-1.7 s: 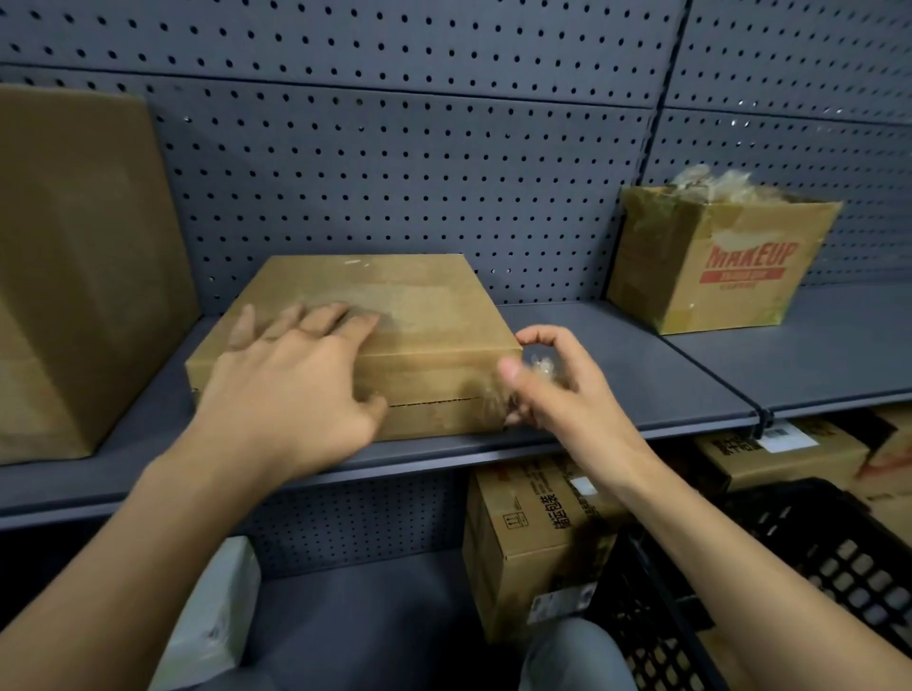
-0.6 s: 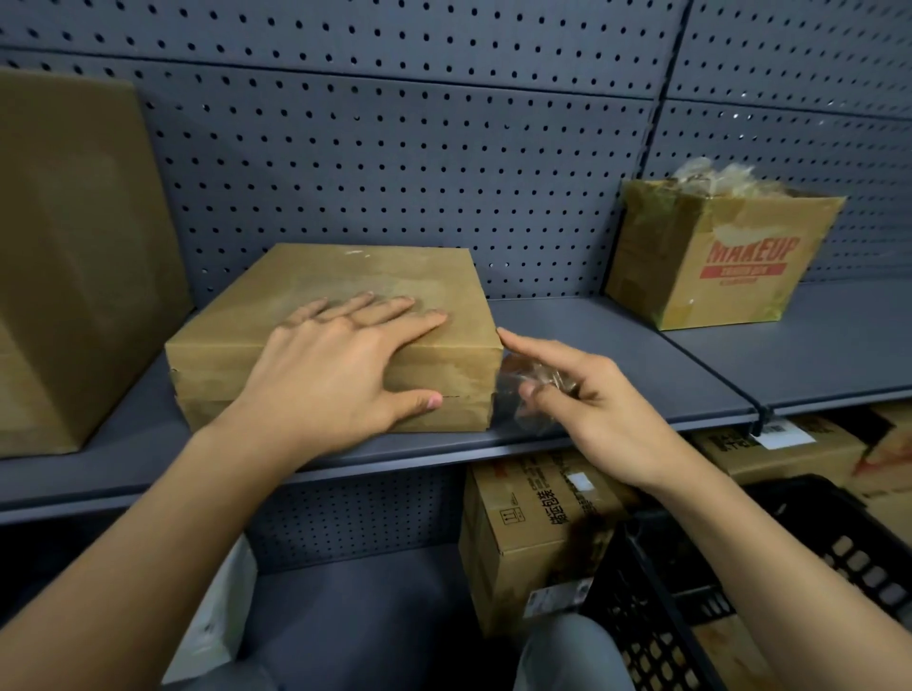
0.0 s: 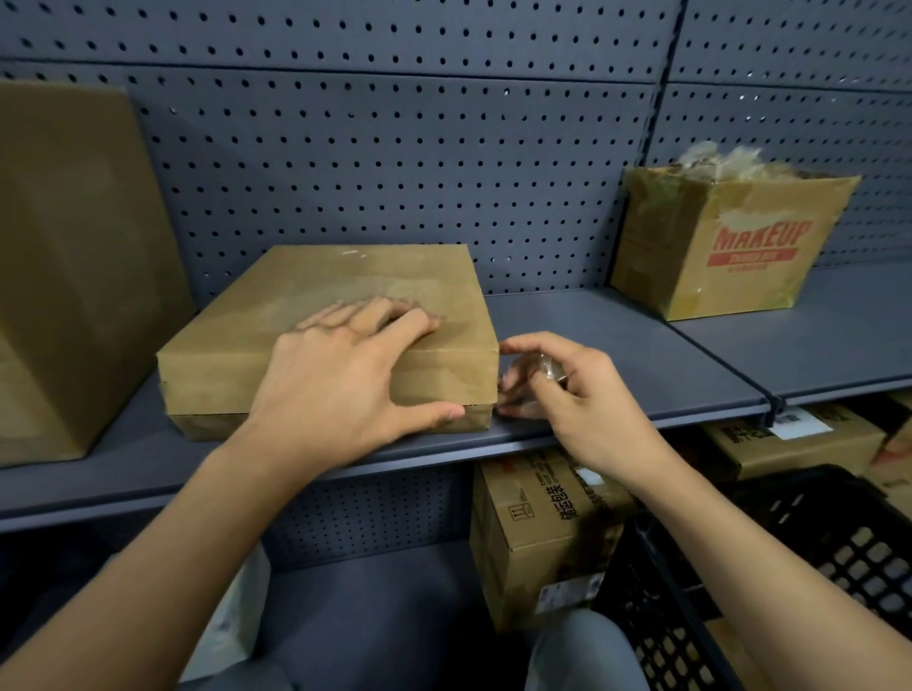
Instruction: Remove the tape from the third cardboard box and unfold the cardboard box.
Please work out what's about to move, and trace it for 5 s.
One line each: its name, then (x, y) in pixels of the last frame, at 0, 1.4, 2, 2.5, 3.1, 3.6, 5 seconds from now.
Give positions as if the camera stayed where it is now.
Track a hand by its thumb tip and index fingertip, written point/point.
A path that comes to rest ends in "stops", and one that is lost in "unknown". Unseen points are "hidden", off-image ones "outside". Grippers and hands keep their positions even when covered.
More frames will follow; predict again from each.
flat brown cardboard box: (342, 335) (352, 335) (355, 329) (375, 317) (397, 303) (409, 299) (394, 320)
crumpled clear tape: (539, 375) (563, 314) (541, 358) (648, 193) (700, 160) (716, 166) hidden
left hand: (468, 401)/(427, 323) (461, 409)/(429, 326) (467, 409)/(431, 326) (502, 388)/(467, 331) (504, 365)/(488, 327) (522, 370)/(519, 279) (476, 369)/(443, 328)
right hand: (530, 372)/(497, 358) (572, 288)/(553, 296) (523, 295)/(513, 331) (658, 196)/(672, 185) (706, 165)/(706, 176) (710, 169)/(731, 188) (528, 385)/(513, 328)

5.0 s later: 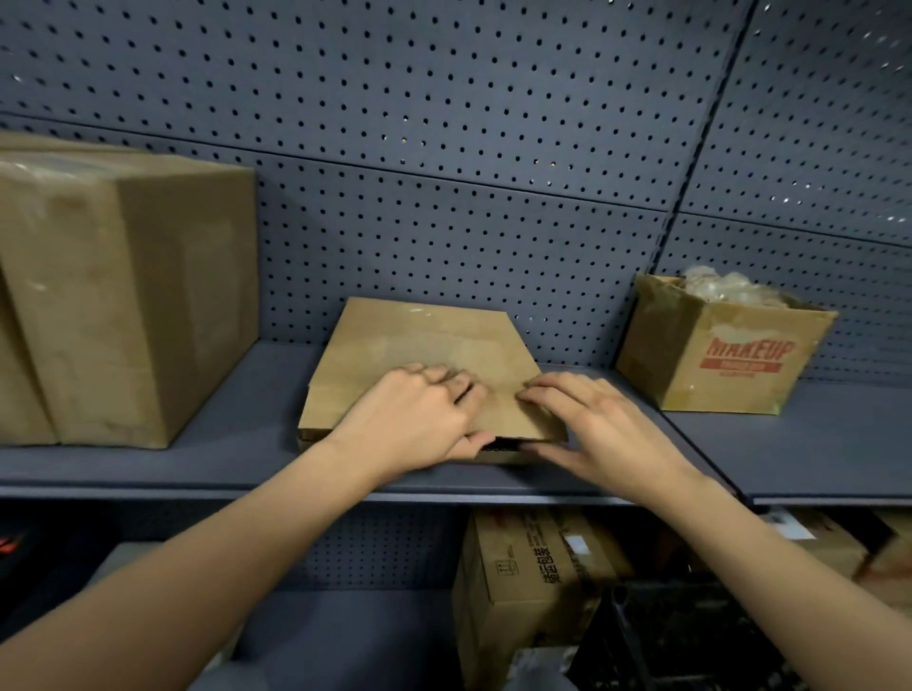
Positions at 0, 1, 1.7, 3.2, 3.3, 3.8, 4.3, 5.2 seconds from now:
flat brown cardboard box: (428, 378) (426, 375) (427, 386) (428, 385) (432, 375) (442, 290) (443, 302) (441, 348)
left hand: (488, 430)/(466, 390) (374, 409)/(297, 316) (346, 426)/(330, 349) (343, 372)/(355, 373) (340, 371)/(352, 355) (341, 351)/(307, 269) (368, 259)/(332, 192) (314, 364)/(301, 324)
right hand: (528, 449)/(523, 399) (502, 426)/(530, 369) (513, 427)/(548, 338) (517, 363)/(508, 387) (529, 355)/(516, 368) (533, 365)/(556, 281) (616, 209)/(567, 218) (558, 375)/(550, 315)

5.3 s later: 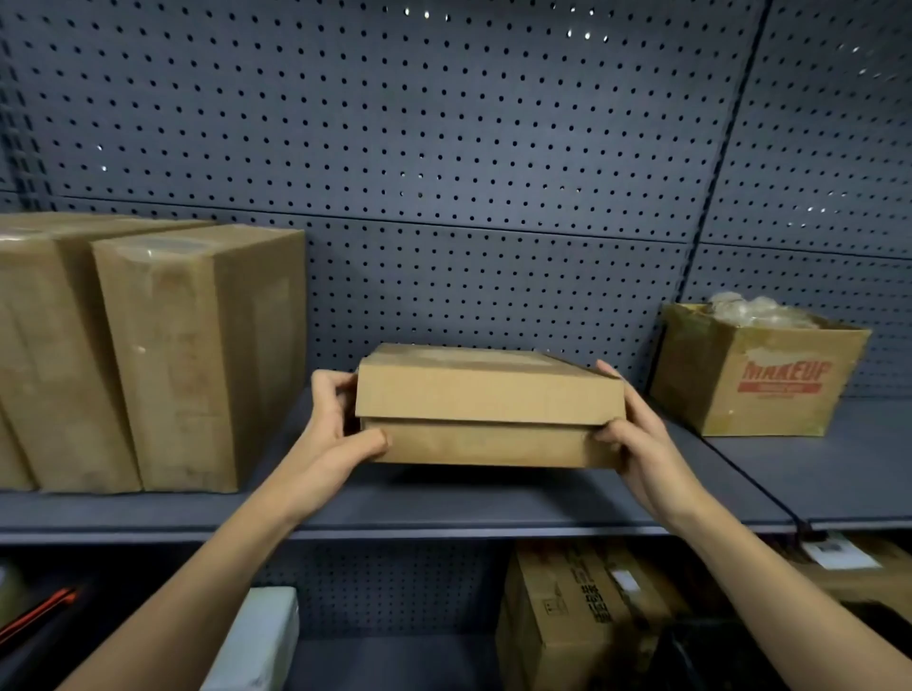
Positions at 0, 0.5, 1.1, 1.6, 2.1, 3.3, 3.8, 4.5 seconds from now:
flat brown cardboard box: (490, 406) (480, 429) (481, 431) (470, 432) (477, 434) (512, 453) (510, 465) (496, 477)
left hand: (391, 437)/(368, 393) (394, 501)/(372, 434) (404, 465)/(411, 428) (398, 416)/(398, 419) (418, 478)/(378, 379) (455, 460)/(479, 447) (471, 495)/(486, 436) (454, 451)/(449, 412)
right hand: (597, 434)/(585, 365) (577, 498)/(585, 403) (599, 461)/(572, 434) (577, 421)/(587, 379) (556, 464)/(598, 378) (614, 454)/(602, 429) (557, 465)/(542, 429) (528, 457)/(528, 419)

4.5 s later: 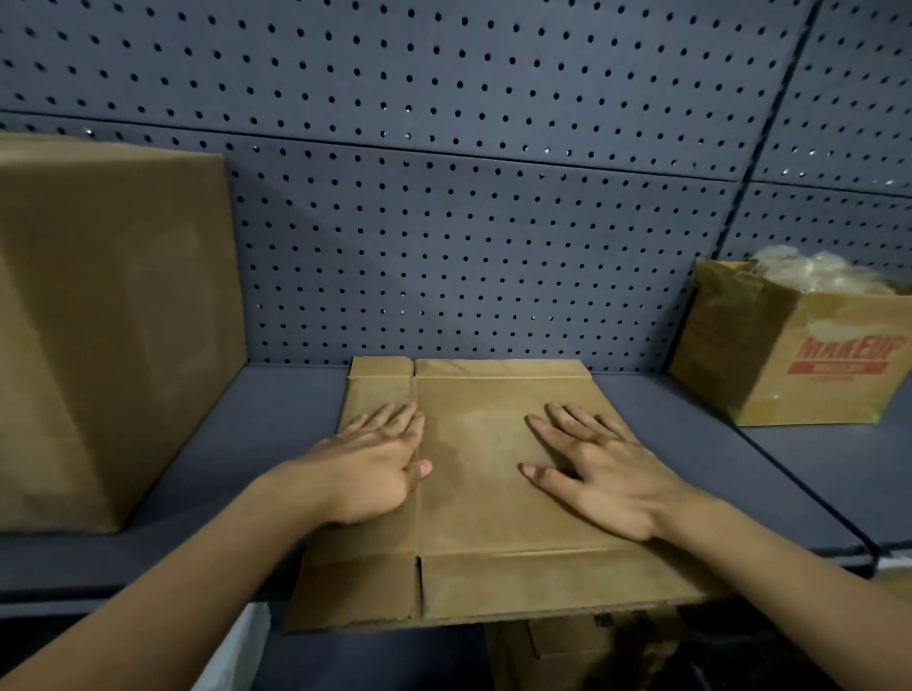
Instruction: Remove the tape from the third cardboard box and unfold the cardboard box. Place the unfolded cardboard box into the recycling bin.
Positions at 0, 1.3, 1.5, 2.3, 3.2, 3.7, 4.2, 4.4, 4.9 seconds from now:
flat brown cardboard box: (484, 487) (670, 565) outside outside outside outside outside outside outside
left hand: (429, 456)/(425, 402) (529, 502)/(465, 361) (772, 631)/(674, 423) outside outside outside outside outside outside
right hand: (526, 463)/(526, 409) (767, 467)/(838, 368) outside outside outside outside outside outside outside

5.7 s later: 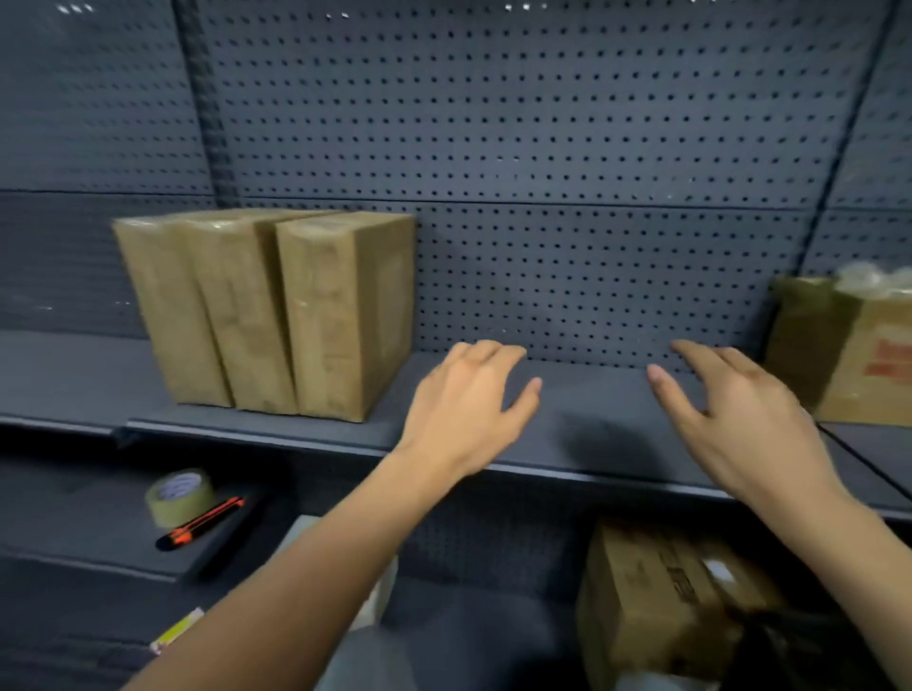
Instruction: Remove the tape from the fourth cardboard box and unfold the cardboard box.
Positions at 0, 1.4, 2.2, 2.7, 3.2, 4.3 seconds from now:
thicker brown cardboard box: (348, 311) (365, 275) (503, 303) (526, 344) (506, 370) (503, 369)
left hand: (537, 378)/(520, 344) (402, 356)/(306, 268) (444, 385)/(431, 273) (442, 374)/(430, 276) (451, 395)/(452, 351) (517, 381)/(476, 373)
right hand: (653, 372)/(677, 343) (379, 249)/(385, 219) (572, 339)/(568, 223) (580, 396)/(580, 289) (560, 405)/(557, 354) (569, 409)/(582, 363)

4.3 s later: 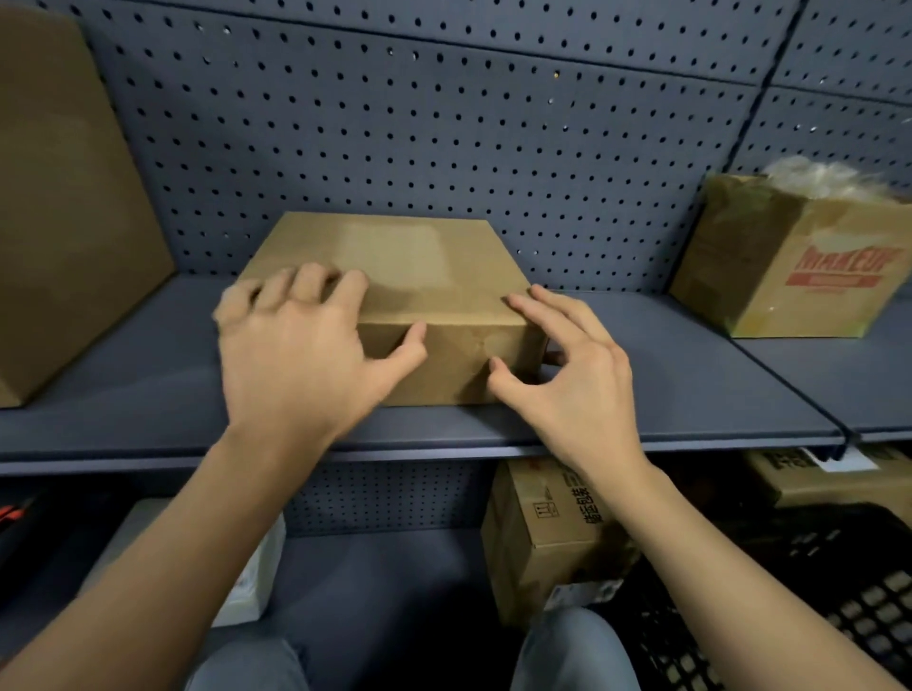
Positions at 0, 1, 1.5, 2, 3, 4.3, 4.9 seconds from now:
thicker brown cardboard box: (392, 306) (395, 310) (393, 310) (394, 308) (395, 309) (390, 310) (342, 315)
clear tape strip: (510, 356) (510, 356) (510, 356) (510, 356) (520, 361) (545, 383) (494, 408)
left hand: (415, 324)/(351, 312) (418, 316)/(339, 299) (415, 316)/(338, 300) (413, 317)/(338, 303) (413, 316)/(339, 296) (403, 316)/(330, 299) (491, 325)/(440, 290)
right hand: (491, 359)/(507, 291) (523, 360)/(513, 298) (517, 355)/(516, 299) (512, 348)/(517, 296) (515, 350)/(517, 357) (551, 365)/(554, 393) (504, 399)/(494, 394)

